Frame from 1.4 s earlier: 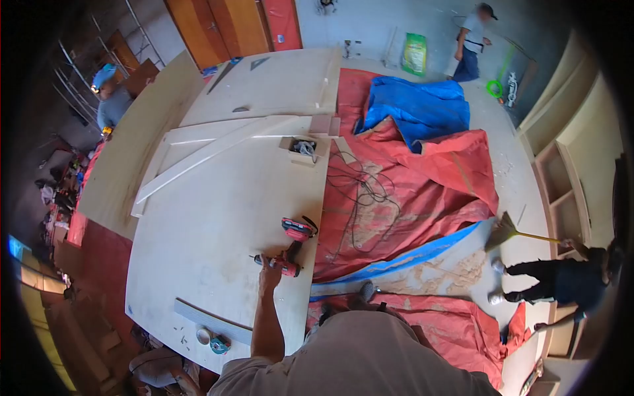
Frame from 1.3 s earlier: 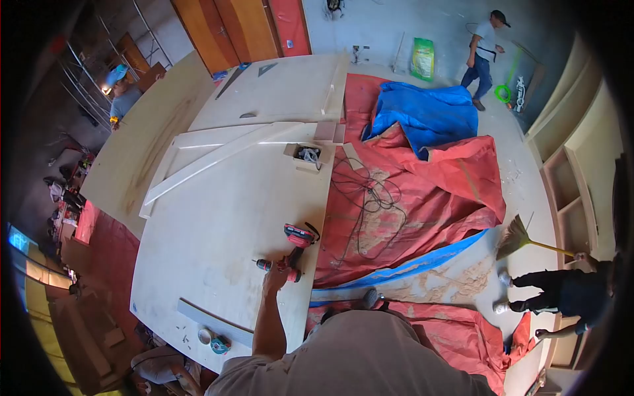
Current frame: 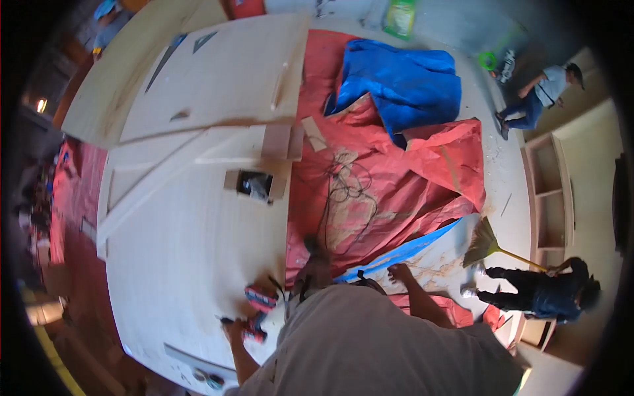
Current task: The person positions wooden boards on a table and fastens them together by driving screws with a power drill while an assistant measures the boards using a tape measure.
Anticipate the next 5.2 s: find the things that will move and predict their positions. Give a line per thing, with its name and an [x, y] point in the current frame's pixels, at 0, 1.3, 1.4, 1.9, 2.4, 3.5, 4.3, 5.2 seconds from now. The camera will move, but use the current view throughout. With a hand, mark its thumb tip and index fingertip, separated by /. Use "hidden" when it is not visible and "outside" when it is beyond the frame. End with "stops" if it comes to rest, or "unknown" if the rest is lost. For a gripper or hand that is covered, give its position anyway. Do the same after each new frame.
red cordless drill: [254, 322] [269, 160] [275, 149] [316, 112] [277, 116] [257, 121] [251, 123] [250, 123]
small cardboard box of screws: [255, 185] [255, 185] [255, 185] [255, 185] [254, 192] [235, 315] stops
left hand: [239, 319]/[237, 320] [253, 140]/[228, 148] [248, 135]/[229, 139] [213, 187]/[215, 201] [240, 200]/[241, 208] [233, 332]/[244, 330] [252, 162]/[249, 165] [258, 150]/[258, 149]
right hand: [387, 267]/[387, 272] [293, 166]/[272, 145] [303, 152]/[283, 132] [315, 124]/[312, 115] [275, 122]/[277, 119] [255, 129]/[261, 126] [251, 130]/[257, 127] [251, 131]/[251, 127]

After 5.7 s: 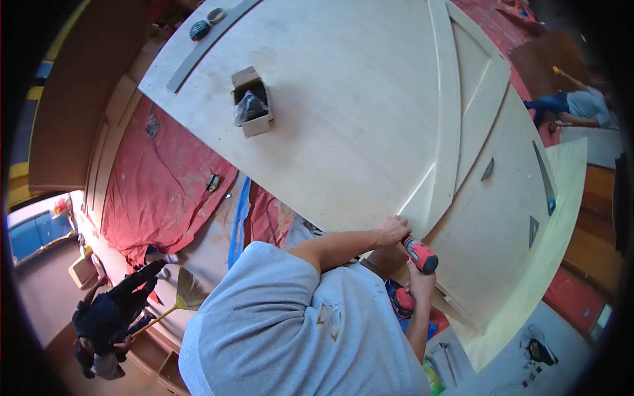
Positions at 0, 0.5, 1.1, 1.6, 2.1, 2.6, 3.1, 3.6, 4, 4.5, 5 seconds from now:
red cordless drill: [419, 261] [432, 271] [456, 288] [457, 292] [471, 268] [468, 258] [515, 203] [527, 102] [522, 98] stops
left hand: [401, 236]/[404, 233] [399, 236]/[399, 230] [406, 236]/[406, 231] [408, 204]/[407, 195] [362, 159]/[359, 156] [292, 110]/[279, 105] [435, 166]/[429, 150] stops
right hand: [411, 261]/[411, 266] [426, 274]/[430, 268] [453, 292]/[453, 292] [453, 295]/[453, 290] [466, 272]/[465, 269] [461, 261]/[462, 258] [510, 205]/[508, 201] [521, 100]/[521, 104] [517, 96]/[517, 99] [516, 96]/[517, 99] [518, 90]/[519, 93]

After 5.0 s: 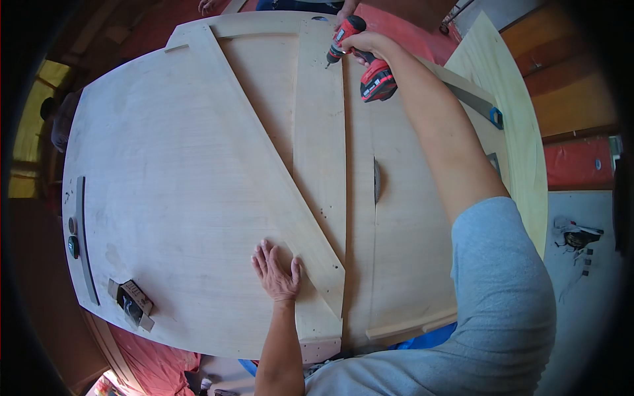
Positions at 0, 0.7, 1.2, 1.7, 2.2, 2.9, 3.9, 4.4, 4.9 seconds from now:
red cordless drill: [354, 46] [429, 137] [428, 304] [385, 336] [365, 328] [371, 360] [350, 382] stops
triangular frame of wooden boards: [317, 178] [317, 178] [317, 178] [317, 178] [307, 170] [310, 179] [286, 181] [249, 192] [242, 190]
right hand: [342, 48]/[347, 51] [418, 143]/[423, 146] [421, 311]/[422, 301] [378, 343]/[381, 335] [367, 337]/[370, 332] [364, 365]/[372, 363] [344, 390]/[350, 379] [346, 392]/[353, 380] [350, 390]/[356, 378]

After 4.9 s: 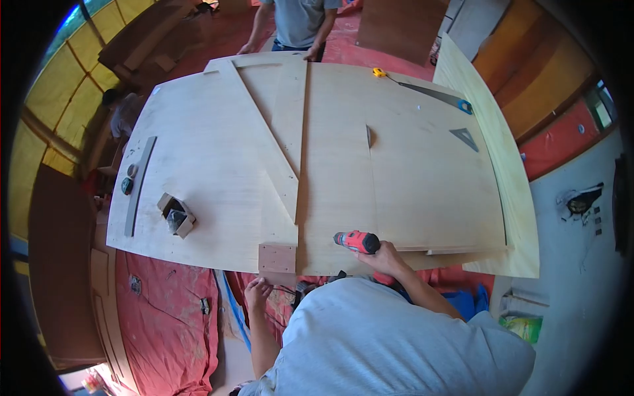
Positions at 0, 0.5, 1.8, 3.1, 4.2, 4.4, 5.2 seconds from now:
red cordless drill: [361, 245] [348, 250] [217, 181] [196, 180] stops
triangular frame of wooden boards: [283, 142] [262, 141] stops
left hand: [261, 279]/[262, 278] [264, 274]/[266, 274] [265, 275]/[265, 277] [265, 275]/[266, 277] [258, 285]/[257, 293] [236, 309]/[237, 311] [263, 359]/[264, 358]
right hand: [358, 256]/[364, 250] [344, 260]/[354, 257] [214, 192]/[216, 186] [278, 229]/[279, 214] [282, 242]/[294, 227] [271, 231]/[289, 211] [270, 229]/[283, 215]

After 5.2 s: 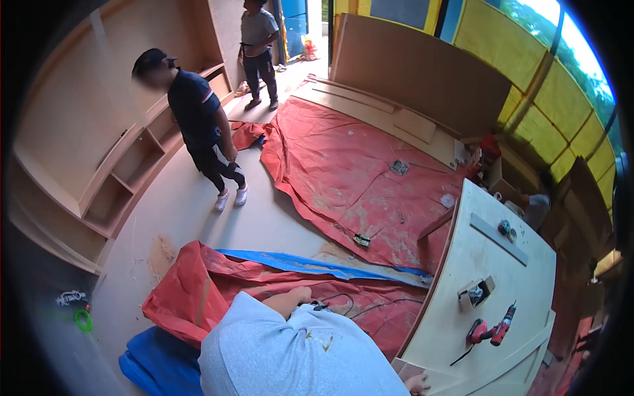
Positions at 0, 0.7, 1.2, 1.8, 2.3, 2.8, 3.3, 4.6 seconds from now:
left hand: [309, 304]/[307, 302] [310, 300]/[308, 300] [310, 302]/[308, 303] [313, 300]/[310, 303] [328, 298]/[321, 299] [367, 303]/[363, 301] [359, 321]/[353, 319] [403, 373]/[397, 367]
right hand: [428, 376]/[430, 387] [429, 374]/[432, 385] [429, 373]/[431, 383] [430, 374]/[431, 385] [423, 380]/[428, 390] outside outside outside

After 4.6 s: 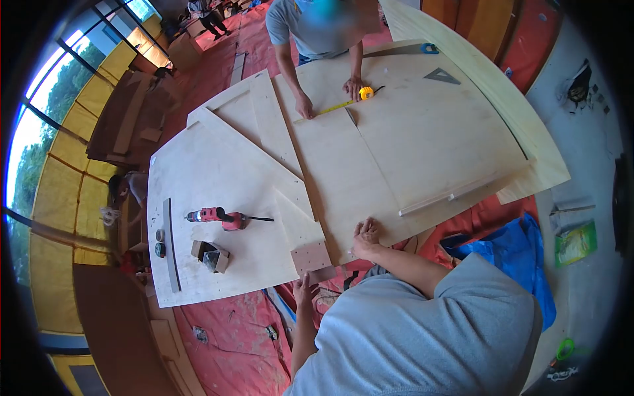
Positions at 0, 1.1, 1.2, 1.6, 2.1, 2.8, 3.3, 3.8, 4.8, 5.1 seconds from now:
right hand: [350, 249]/[360, 222] [362, 247]/[362, 213] [362, 247]/[362, 213] [363, 249]/[362, 214] [363, 247]/[364, 215] [359, 241]/[362, 214] [361, 246]/[360, 219] [303, 216]/[301, 188] [305, 230]/[299, 207] [306, 230]/[299, 204]

